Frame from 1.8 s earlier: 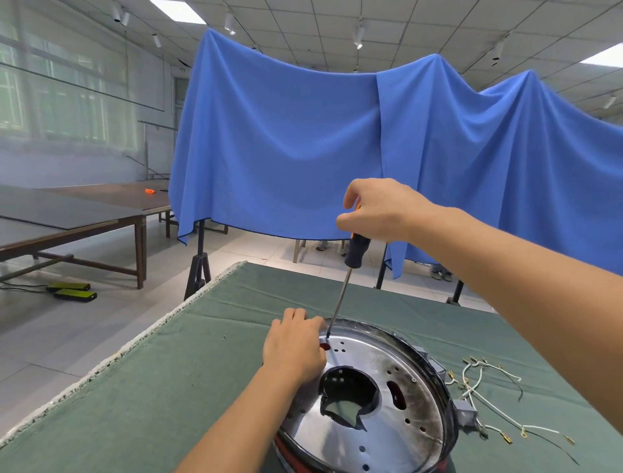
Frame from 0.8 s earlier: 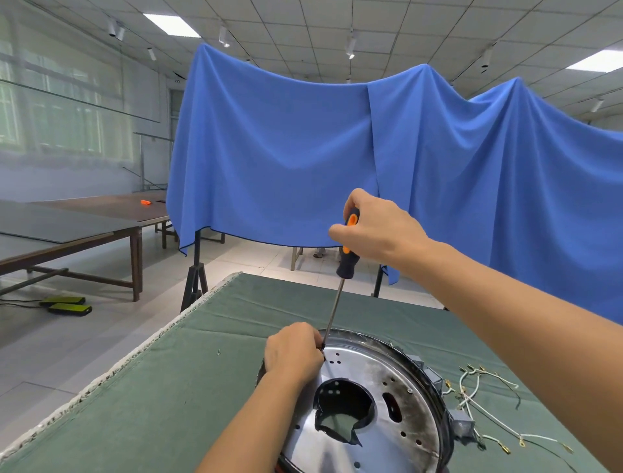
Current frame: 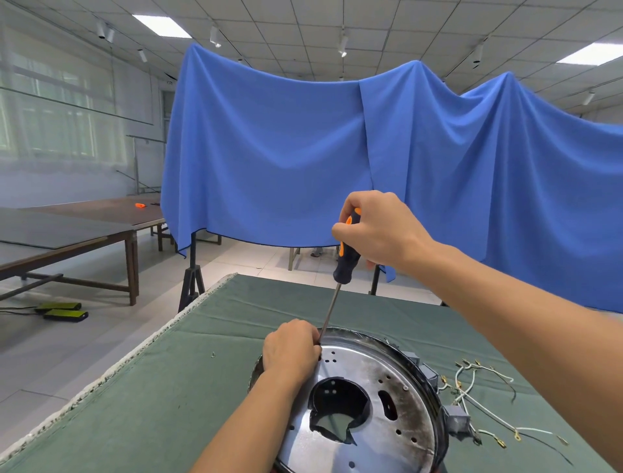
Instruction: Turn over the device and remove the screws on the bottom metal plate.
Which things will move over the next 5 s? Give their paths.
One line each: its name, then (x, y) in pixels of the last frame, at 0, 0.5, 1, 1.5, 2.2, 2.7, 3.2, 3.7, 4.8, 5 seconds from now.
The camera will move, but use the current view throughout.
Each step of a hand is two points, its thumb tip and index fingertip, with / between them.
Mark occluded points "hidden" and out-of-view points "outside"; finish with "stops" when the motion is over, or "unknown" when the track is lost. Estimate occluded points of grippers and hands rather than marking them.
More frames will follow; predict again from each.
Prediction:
screwdriver with black and orange handle: (343, 273) (342, 268) (349, 273) (354, 263) (378, 266) (386, 276) (390, 280) (412, 302) (396, 340) (395, 340)
round red cooker with metal bottom plate: (352, 408) (353, 410) (353, 410) (353, 409) (353, 408) (350, 405) (351, 408) (343, 417) stops
left hand: (315, 339)/(313, 344) (316, 340)/(319, 340) (315, 344)/(322, 338) (318, 336)/(321, 339) (313, 327)/(311, 342) (309, 329)/(309, 343) (314, 331)/(308, 346) (295, 299)/(298, 308) (284, 317)/(291, 318) (274, 311)/(283, 312)
right hand: (338, 226)/(343, 228) (325, 217)/(349, 228) (349, 234)/(351, 234) (353, 208)/(355, 210) (401, 217)/(399, 223) (415, 233)/(413, 239) (421, 234)/(415, 242) (441, 267)/(443, 290) (416, 323)/(412, 337) (415, 324)/(411, 338)

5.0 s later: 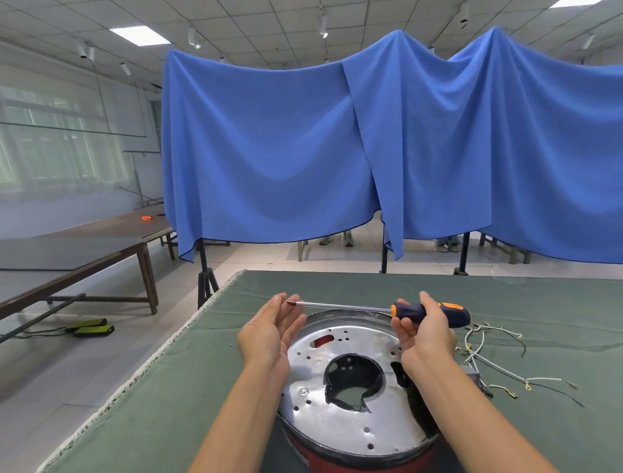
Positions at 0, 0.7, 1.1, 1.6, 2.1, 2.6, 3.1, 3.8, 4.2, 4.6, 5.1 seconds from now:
screwdriver with black and orange handle: (399, 311) (387, 308) (379, 306) (375, 310) (375, 310) (389, 290) (401, 305) (412, 308) (406, 305) (382, 295) (371, 299)
round red cooker with metal bottom plate: (357, 387) (357, 387) (357, 387) (357, 387) (357, 387) (358, 393) (353, 400) (353, 408) (351, 410) (353, 407) (355, 407)
small metal screw: (289, 302) hidden hidden hidden hidden hidden (228, 350) stops
left hand: (280, 298)/(288, 298) (209, 345)/(217, 345) (224, 346)/(228, 344) (229, 348)/(233, 347) (249, 332)/(263, 330) (266, 346)/(278, 329) (267, 349)/(274, 355) (271, 349)/(283, 349) (288, 327)/(289, 318) (315, 347)/(323, 338) (308, 347)/(319, 331)
right hand: (416, 293)/(414, 307) (399, 290)/(402, 297) (391, 291)/(390, 296) (390, 293)/(390, 298) (389, 292)/(388, 298) (404, 268)/(401, 273) (405, 286)/(407, 296) (417, 288)/(418, 291) (407, 286)/(407, 296) (386, 271)/(386, 280) (371, 274)/(375, 282)

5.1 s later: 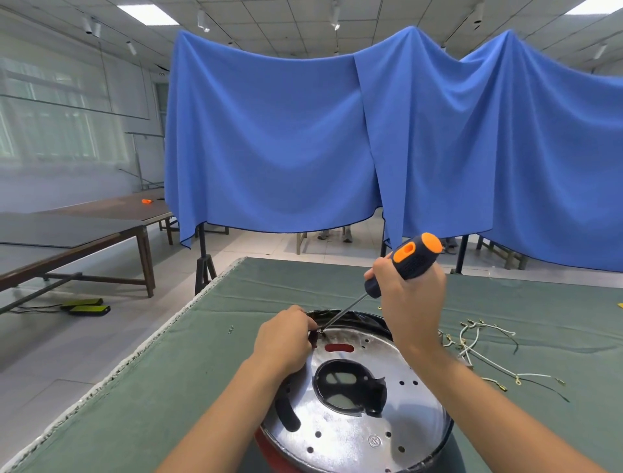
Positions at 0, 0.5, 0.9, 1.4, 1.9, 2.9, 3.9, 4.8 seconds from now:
screwdriver with black and orange handle: (376, 286) (358, 277) (336, 247) (333, 243) (333, 239) (344, 240) (329, 243) (334, 244)
round red cooker with metal bottom plate: (352, 390) (354, 390) (356, 389) (357, 385) (357, 379) (353, 373) (355, 386) (356, 385)
left hand: (309, 332)/(320, 317) (311, 333)/(319, 317) (310, 330)/(316, 320) (303, 317)/(314, 308) (330, 295)/(331, 314) (303, 328)/(319, 320) stops
right hand: (378, 262)/(380, 271) (354, 255)/(366, 262) (327, 225)/(330, 235) (325, 223)/(326, 232) (310, 172)/(341, 197) (329, 196)/(353, 197) (322, 213)/(332, 214) (314, 211)/(333, 210)

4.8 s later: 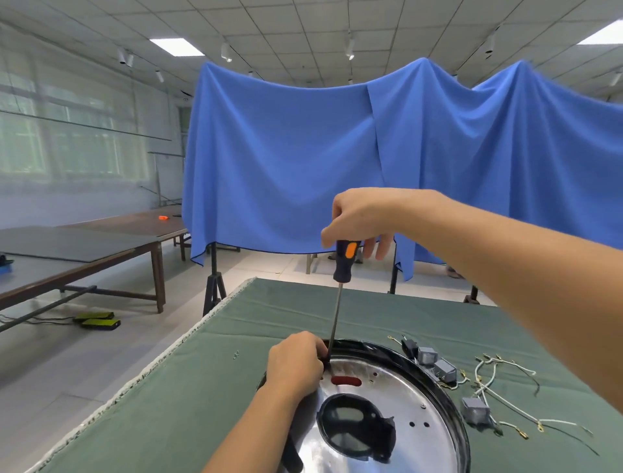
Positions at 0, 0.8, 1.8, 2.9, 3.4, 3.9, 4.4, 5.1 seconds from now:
screwdriver with black and orange handle: (343, 273) (337, 276) (336, 275) (338, 276) (336, 276) (337, 278) (342, 276) (333, 286)
left hand: (307, 359)/(328, 351) (309, 357)/(327, 353) (309, 357)/(326, 352) (307, 356)/(327, 346) (313, 357)/(324, 354) (309, 355)/(325, 351) (328, 353)/(324, 353) (319, 332)/(316, 340)
right hand: (324, 239)/(342, 239) (326, 243)/(330, 242) (322, 237)/(333, 237) (315, 224)/(335, 234) (325, 238)/(332, 226) (310, 232)/(335, 231) (333, 224)/(343, 218) (331, 259)/(339, 260)

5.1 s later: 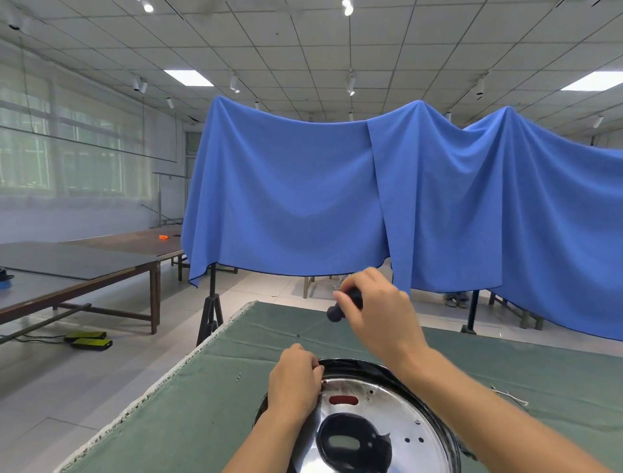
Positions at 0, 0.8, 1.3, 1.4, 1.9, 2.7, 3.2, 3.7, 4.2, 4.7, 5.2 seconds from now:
screwdriver with black and orange handle: (337, 312) (326, 374) (325, 375) (325, 375) (325, 375) (325, 375) (325, 375) (330, 371) (380, 331) (370, 325) (376, 329)
round red cooker with metal bottom plate: (357, 438) (360, 451) (360, 451) (360, 451) (360, 451) (360, 451) (360, 451) (360, 451) (359, 454) (348, 447) (368, 440)
left hand: (320, 356)/(318, 364) (303, 339)/(311, 339) (244, 387)/(245, 386) (238, 395)/(244, 393) (239, 380)/(237, 390) (230, 375)/(235, 379) (227, 381)/(227, 390) (257, 369)/(269, 369) (282, 383)/(289, 380) (295, 368)/(293, 365) (286, 386)/(284, 396)
right hand: (335, 287)/(342, 288) (328, 393)/(327, 373) (328, 398)/(330, 378) (329, 399)/(331, 378) (331, 404)/(334, 379) (331, 402)/(334, 378) (331, 403)/(334, 378) (336, 392)/(339, 375) (395, 342)/(370, 332) (358, 334)/(373, 322) (365, 330)/(370, 317)

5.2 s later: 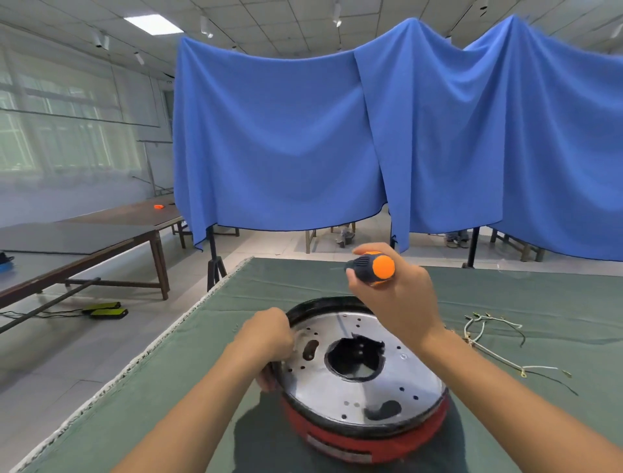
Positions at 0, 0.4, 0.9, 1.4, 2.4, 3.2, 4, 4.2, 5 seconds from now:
screwdriver with black and orange handle: (362, 267) (361, 256) (360, 267) (358, 271) (354, 277) (329, 254) (321, 239) (330, 240) (330, 238)
left hand: (279, 331)/(276, 340) (292, 334)/(290, 316) (304, 321)/(310, 317) (313, 332)/(323, 331) (312, 333)/(325, 326) (311, 336)/(323, 329) (302, 311)/(318, 304) (326, 292)/(328, 288) (312, 311)/(331, 311)
right hand: (350, 269)/(355, 255) (355, 249)/(370, 249) (356, 248)/(376, 254) (353, 252)/(375, 255) (347, 260)/(370, 267) (319, 231)/(337, 237) (305, 221)/(317, 219) (320, 226)/(327, 224) (328, 190)/(334, 194)

